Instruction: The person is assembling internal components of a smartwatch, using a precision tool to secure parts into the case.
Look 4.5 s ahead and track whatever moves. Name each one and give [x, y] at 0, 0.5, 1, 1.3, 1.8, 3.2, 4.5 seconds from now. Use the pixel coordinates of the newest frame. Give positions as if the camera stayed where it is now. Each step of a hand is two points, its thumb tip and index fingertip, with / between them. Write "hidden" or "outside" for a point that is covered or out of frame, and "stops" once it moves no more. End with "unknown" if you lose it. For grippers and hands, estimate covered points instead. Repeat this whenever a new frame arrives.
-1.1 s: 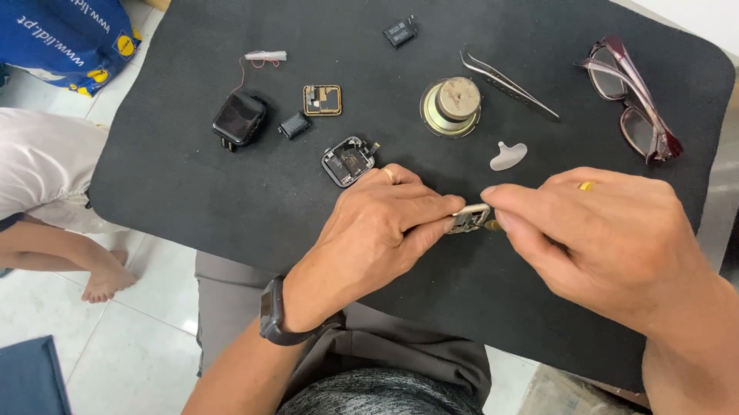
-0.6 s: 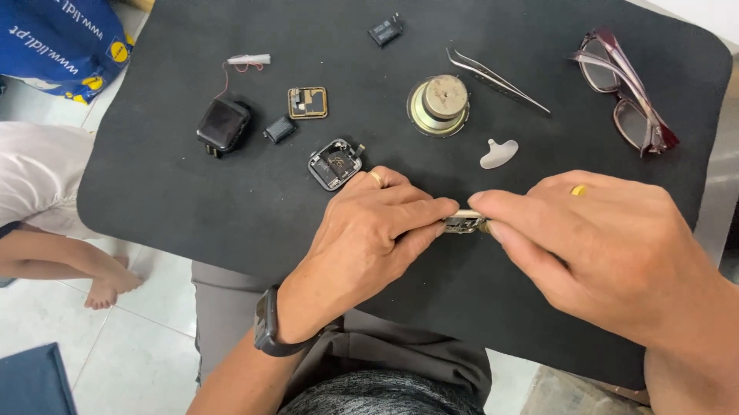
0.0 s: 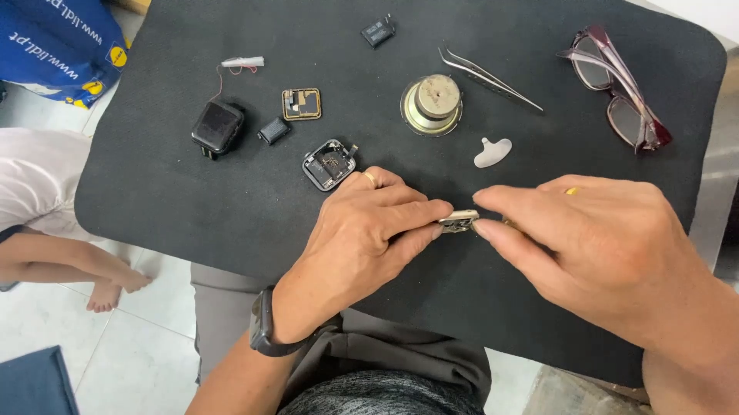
gold-handled precision tool: [508, 220] [519, 205] [515, 203] [515, 204] [519, 207] [508, 209] [517, 207]
right hand: [490, 215]/[487, 204] [491, 204]/[486, 182] [484, 199]/[484, 182] [483, 200]/[481, 181] [500, 203]/[483, 169] [497, 200]/[474, 187] [490, 202]/[486, 185]

